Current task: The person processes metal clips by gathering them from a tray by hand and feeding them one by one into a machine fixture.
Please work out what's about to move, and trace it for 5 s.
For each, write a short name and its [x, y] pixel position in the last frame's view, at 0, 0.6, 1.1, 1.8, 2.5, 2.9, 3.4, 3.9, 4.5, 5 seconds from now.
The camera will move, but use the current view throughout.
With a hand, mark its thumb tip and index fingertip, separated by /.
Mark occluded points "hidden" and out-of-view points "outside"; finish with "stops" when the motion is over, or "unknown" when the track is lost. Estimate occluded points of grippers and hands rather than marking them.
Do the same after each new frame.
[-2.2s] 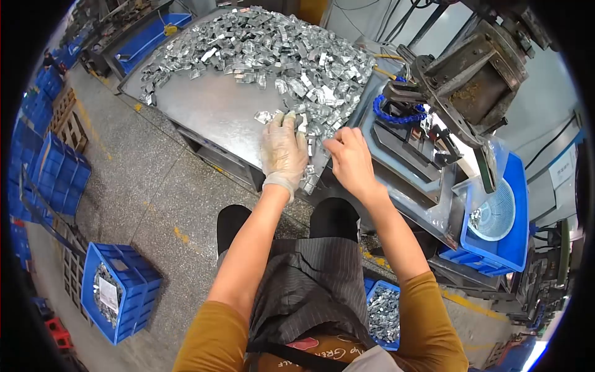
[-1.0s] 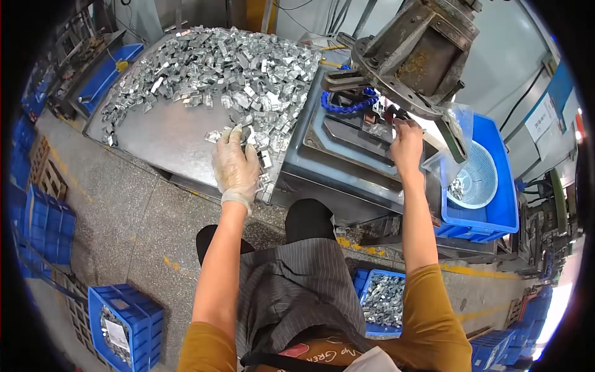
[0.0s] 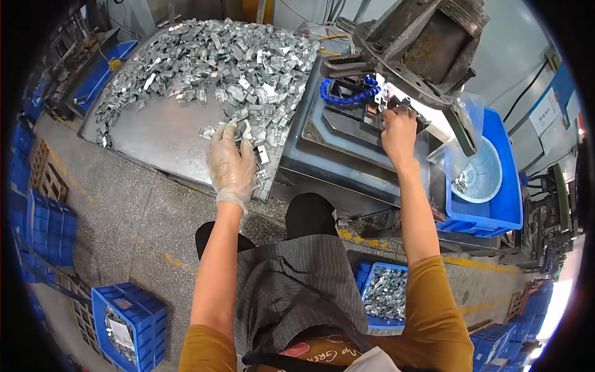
small silver metal clip: hidden hidden hidden [267, 105] [386, 127] [384, 125] [383, 104] [380, 98] hidden hidden
small silver metal clip: hidden hidden hidden hidden hidden hidden hidden hidden [288, 110] [319, 143]
right hand: [389, 122]/[384, 114] [374, 119]/[373, 111] [288, 128]/[281, 122] [276, 119]/[276, 116] [385, 139]/[385, 135] [387, 135]/[386, 131] [388, 117]/[384, 113] [362, 122]/[355, 115] [291, 113]/[293, 109] [325, 150]/[326, 147]

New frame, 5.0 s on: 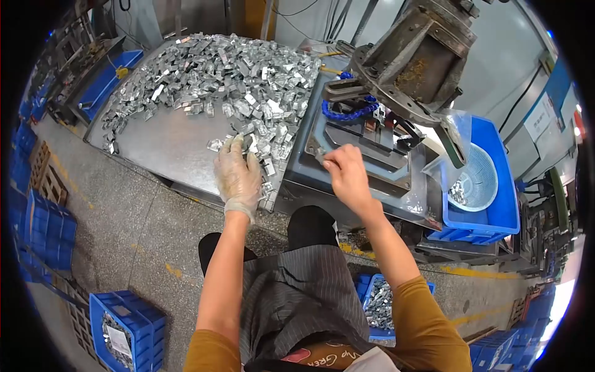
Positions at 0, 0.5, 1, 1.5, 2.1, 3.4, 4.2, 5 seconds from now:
small silver metal clip: [321, 157] [384, 139] [381, 137] [381, 126] [379, 113] hidden hidden hidden
small silver metal clip: hidden hidden hidden hidden hidden [309, 137] [381, 138] [379, 116]
right hand: [327, 164]/[327, 161] [386, 145]/[387, 143] [383, 147]/[383, 144] [384, 140]/[380, 134] [383, 131]/[380, 124] [316, 150]/[317, 146] [381, 147]/[383, 143] [386, 135]/[381, 127]

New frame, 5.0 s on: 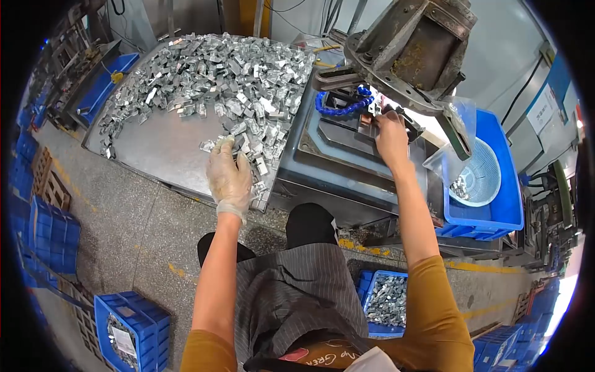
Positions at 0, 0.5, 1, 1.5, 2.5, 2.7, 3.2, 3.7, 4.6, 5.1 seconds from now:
small silver metal clip: hidden hidden hidden [272, 128] [352, 143] [381, 131] [377, 117] [376, 106] hidden hidden
small silver metal clip: hidden hidden hidden hidden hidden hidden hidden hidden [279, 113] [306, 132]
right hand: [383, 129]/[378, 121] [373, 129]/[367, 121] [294, 143]/[288, 140] [283, 132]/[274, 130] [361, 147]/[360, 143] [386, 135]/[387, 133] [382, 133]/[377, 125] [383, 122]/[381, 116] [283, 118]/[283, 114] [313, 134]/[315, 130]

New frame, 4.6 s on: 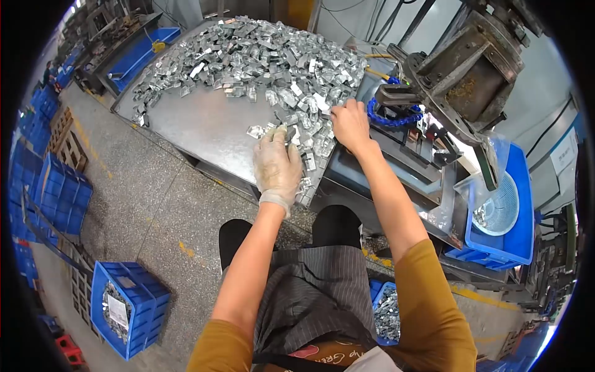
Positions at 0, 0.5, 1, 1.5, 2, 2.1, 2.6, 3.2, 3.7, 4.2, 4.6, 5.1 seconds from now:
small silver metal clip: [332, 113] [362, 137] [428, 151] [426, 148] [424, 129] [423, 126] [424, 125] hidden hidden hidden hidden hidden
small silver metal clip: hidden hidden hidden hidden hidden hidden hidden hidden [330, 123] [359, 135] [422, 145] [421, 144]
right hand: [335, 118]/[334, 114] [367, 141]/[370, 137] [425, 157]/[432, 154] [424, 161]/[424, 157] [423, 146]/[421, 142] [423, 141]/[422, 137] [414, 142]/[415, 136] [350, 145]/[342, 135] [337, 132]/[334, 131] [373, 139]/[367, 130] [432, 147]/[428, 140] [418, 156]/[420, 154]

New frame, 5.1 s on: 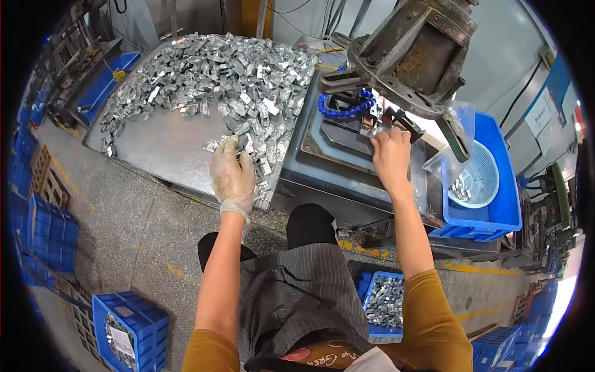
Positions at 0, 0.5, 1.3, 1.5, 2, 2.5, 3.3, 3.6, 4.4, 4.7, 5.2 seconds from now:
small silver metal clip: [377, 128] [377, 113] hidden hidden hidden hidden hidden hidden hidden hidden hidden
small silver metal clip: hidden hidden hidden hidden [281, 122] [383, 132] [382, 132] [378, 123] [374, 107] hidden hidden
right hand: [376, 141]/[378, 139] [385, 134]/[381, 126] [302, 145]/[293, 141] [293, 135]/[284, 132] [289, 133]/[282, 130] [381, 134]/[383, 130] [385, 146]/[383, 140] [383, 139]/[380, 132] [365, 126]/[363, 119] [310, 145]/[306, 139] [290, 141]/[281, 139]

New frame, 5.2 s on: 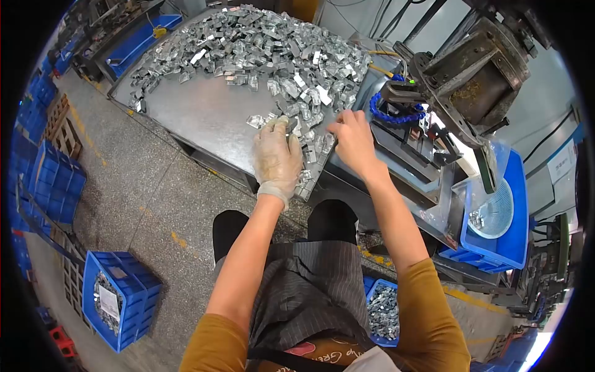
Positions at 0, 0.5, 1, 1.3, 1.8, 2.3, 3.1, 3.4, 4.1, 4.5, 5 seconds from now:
small silver metal clip: [328, 142] [327, 143] [365, 138] [384, 180] [388, 182] [383, 189] [382, 182] [382, 185] [380, 185] [422, 164] [425, 144]
bunch of silver metal clips: hidden hidden hidden hidden [330, 65] [330, 65] [321, 71] [307, 88] [311, 133] [316, 139] [313, 135]
left hand: [292, 138]/[284, 120] [292, 138]/[284, 121] [292, 137]/[285, 121] [291, 138]/[284, 123] [293, 138]/[287, 123] [305, 86]/[302, 65] [329, 69]/[327, 56] [318, 81]/[315, 68] [333, 128]/[334, 117] [334, 155]/[337, 121] [329, 144]/[334, 119]
right hand: [340, 135]/[331, 131] [344, 144]/[332, 141] [370, 139]/[365, 133] [397, 151]/[396, 146] [394, 193]/[395, 189] [388, 193]/[389, 193] [386, 190]/[387, 191] [388, 191]/[387, 193] [388, 195]/[385, 191] [420, 177]/[422, 174] [422, 156]/[423, 148]

